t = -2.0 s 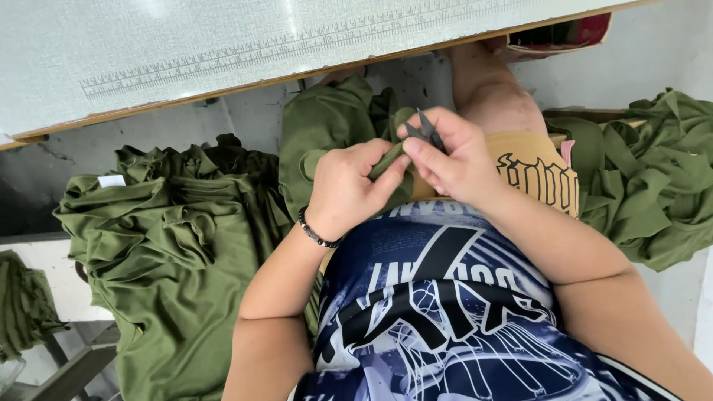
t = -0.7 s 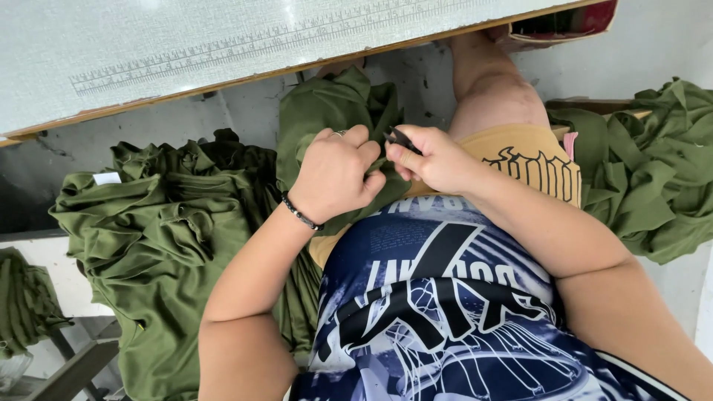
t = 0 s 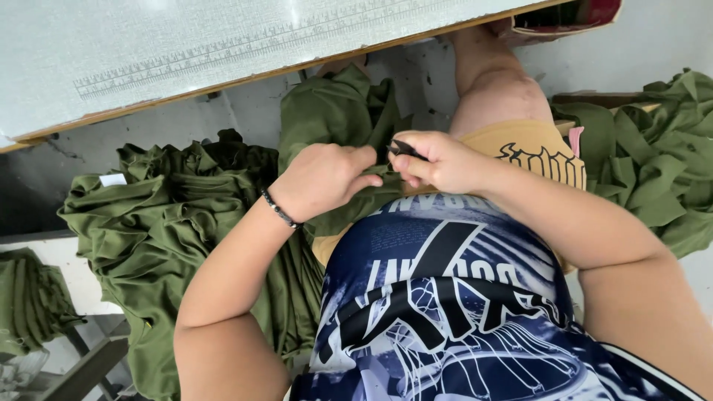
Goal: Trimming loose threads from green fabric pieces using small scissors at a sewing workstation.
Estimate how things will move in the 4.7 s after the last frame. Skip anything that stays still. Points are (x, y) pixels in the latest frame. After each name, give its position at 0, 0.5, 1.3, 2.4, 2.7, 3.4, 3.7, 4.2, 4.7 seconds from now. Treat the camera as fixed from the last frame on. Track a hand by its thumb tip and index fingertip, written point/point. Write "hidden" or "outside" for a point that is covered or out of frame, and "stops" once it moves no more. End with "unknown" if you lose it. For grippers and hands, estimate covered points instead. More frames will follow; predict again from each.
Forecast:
small black thread snips: (405, 150) (437, 122) (417, 161) (388, 150) (420, 132) (432, 145) (407, 172) (404, 185) (441, 150)
left hand: (376, 180)/(371, 170) (371, 171)/(369, 163) (383, 163)/(386, 149) (369, 181)/(354, 180) (364, 194)/(355, 179) (366, 185)/(361, 177) (369, 179)/(364, 180) (376, 183)/(370, 183) (403, 178)/(424, 131)
right hand: (392, 162)/(397, 176) (410, 131)/(412, 137) (395, 155)/(397, 162) (378, 163)/(378, 171) (403, 150)/(406, 159) (396, 168)/(391, 136) (389, 159)/(382, 165) (394, 171)/(393, 164) (416, 165)/(416, 167)

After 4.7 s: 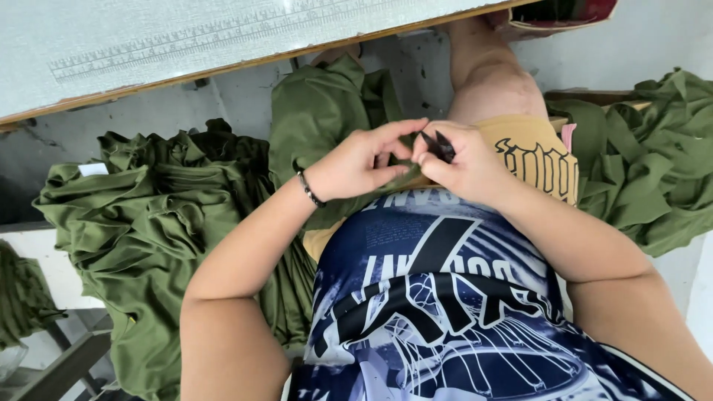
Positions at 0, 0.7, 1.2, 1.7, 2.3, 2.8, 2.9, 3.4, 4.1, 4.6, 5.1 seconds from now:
small black thread snips: (439, 146) (455, 137) (403, 125) (459, 128) (529, 98) (518, 108) (515, 109) (483, 133) (462, 151) (462, 151) (454, 141)
olive green fabric garment: (334, 131) (348, 157) (350, 148) (349, 146) (352, 145) (363, 142) (338, 130) (347, 126) (350, 125) (349, 118) (347, 108)
left hand: (400, 174)/(422, 127) (377, 139)/(379, 131) (359, 161)/(354, 128) (331, 167)/(337, 161) (311, 177)/(325, 159) (375, 154)/(389, 112) (422, 157)/(428, 123) (407, 139)/(412, 132) (412, 140)/(420, 128) (415, 138)/(423, 137) (425, 130)/(432, 130)
right hand: (414, 161)/(414, 163) (416, 146)/(418, 133) (375, 140)/(371, 116) (420, 154)/(423, 146) (477, 126)/(489, 104) (461, 139)/(471, 118) (458, 142)/(469, 118) (483, 119)/(473, 103) (445, 150)/(438, 127) (440, 143)/(433, 139) (443, 128)/(444, 147)

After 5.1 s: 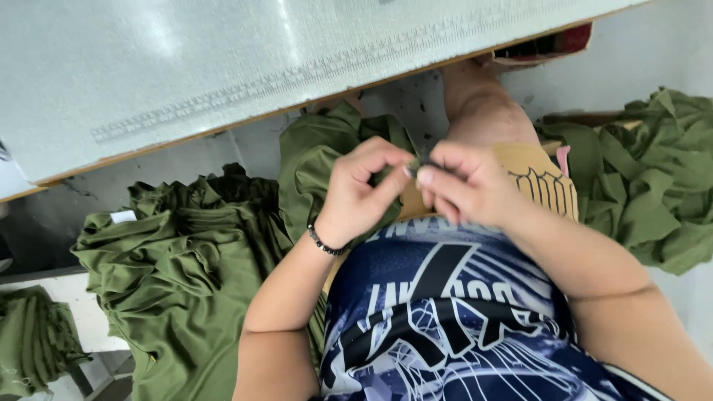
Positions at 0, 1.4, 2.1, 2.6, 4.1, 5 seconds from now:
small black thread snips: (438, 172) (465, 148) (491, 87) (418, 114) (416, 156) (464, 146)
olive green fabric garment: (338, 150) (355, 151) (353, 153) (348, 154) (346, 175) (350, 176)
left hand: (409, 164)/(415, 164) (408, 174)/(410, 166) (377, 172)/(363, 165) (388, 168)/(372, 170) (348, 198)/(333, 196) (383, 185)/(377, 181)
right hand: (427, 161)/(430, 178) (431, 153)/(432, 156) (467, 111)/(469, 113) (385, 136)/(410, 123) (388, 175)/(390, 170) (428, 142)/(437, 155)

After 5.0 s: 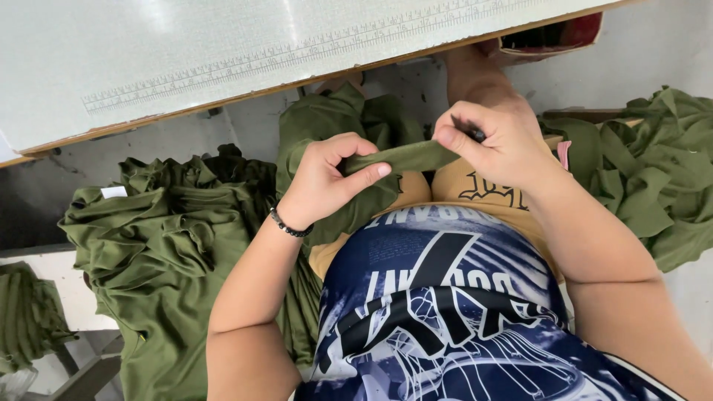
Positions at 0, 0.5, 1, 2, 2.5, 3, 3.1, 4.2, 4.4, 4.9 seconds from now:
small black thread snips: (472, 133) (471, 120) (447, 108) (434, 160) (429, 167) (431, 164) (435, 166) (504, 125) (454, 136) (435, 136)
olive green fabric garment: (354, 158) (354, 164) (347, 162) (352, 154) (351, 148) (349, 147) (349, 148) (346, 141) (350, 142) (352, 140)
left hand: (387, 170)/(382, 164) (389, 174)/(385, 168) (380, 166)/(378, 163) (377, 158)/(389, 147) (379, 163)/(389, 150) (387, 169)/(393, 158) (391, 168)/(395, 159) (401, 160)/(369, 180) (405, 163)/(370, 182) (393, 159)/(391, 158)
right hand: (436, 126)/(444, 141) (436, 122)/(423, 107) (410, 114)/(416, 132) (422, 158)/(411, 150) (416, 169)/(404, 153) (413, 167)/(404, 161) (409, 168)/(407, 176) (518, 80)/(491, 98) (430, 142)/(419, 119) (418, 159)/(422, 166)

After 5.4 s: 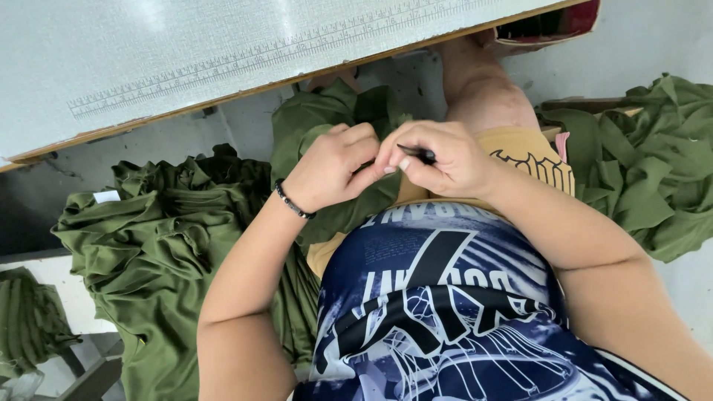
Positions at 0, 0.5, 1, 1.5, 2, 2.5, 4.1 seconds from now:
small black thread snips: (419, 154) (420, 119) (401, 115) (394, 115) (403, 116) (401, 100) hidden
olive green fabric garment: (340, 143) (337, 146) (335, 146) (335, 144) (335, 149) (336, 143) (332, 169)
left hand: (391, 165)/(375, 164) (391, 165)/(391, 153) (375, 169)/(375, 160) (361, 176)/(348, 177) (359, 177)/(356, 169) (375, 164)/(356, 168) (360, 181)/(363, 154)
right hand: (393, 154)/(389, 159) (399, 136)/(400, 146) (388, 139)/(385, 143) (384, 139)/(385, 145) (383, 122)/(380, 130) (379, 120)/(376, 125) (496, 81)/(520, 92)

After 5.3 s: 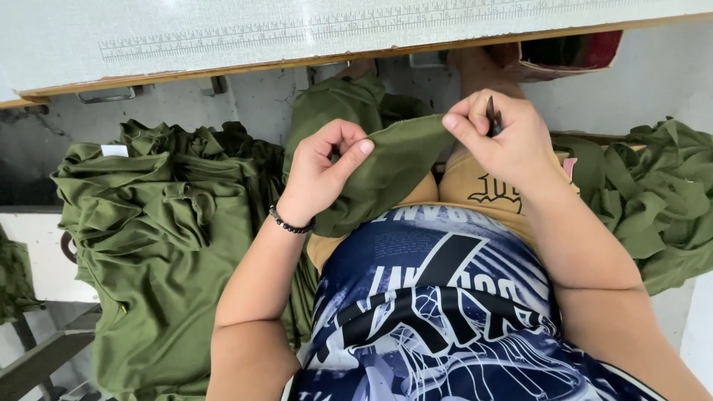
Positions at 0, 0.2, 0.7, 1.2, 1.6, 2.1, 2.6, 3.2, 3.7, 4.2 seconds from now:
small black thread snips: (492, 117) (494, 111) (418, 157) (418, 165) (420, 165) (428, 174) (421, 162) (434, 155) (446, 123) (458, 140)
olive green fabric garment: (368, 156) (369, 155) (354, 142) (357, 142) (359, 139) (358, 138) (358, 138) (359, 139) (364, 153) (367, 144)
left hand: (369, 144)/(367, 148) (373, 146)/(371, 148) (380, 154)/(382, 149) (380, 156)/(384, 149) (382, 159)/(384, 153) (387, 161)/(388, 155) (388, 157)/(390, 153) (387, 163)/(391, 157) (358, 166)/(364, 156) (410, 156)/(410, 150)
right hand: (450, 117)/(486, 137) (454, 109)/(489, 131) (411, 153)/(401, 147) (403, 162)/(397, 150) (406, 158)/(399, 152) (415, 162)/(397, 163) (410, 161)/(398, 158) (413, 162)/(404, 160) (417, 143)/(417, 140) (425, 145)/(429, 152)

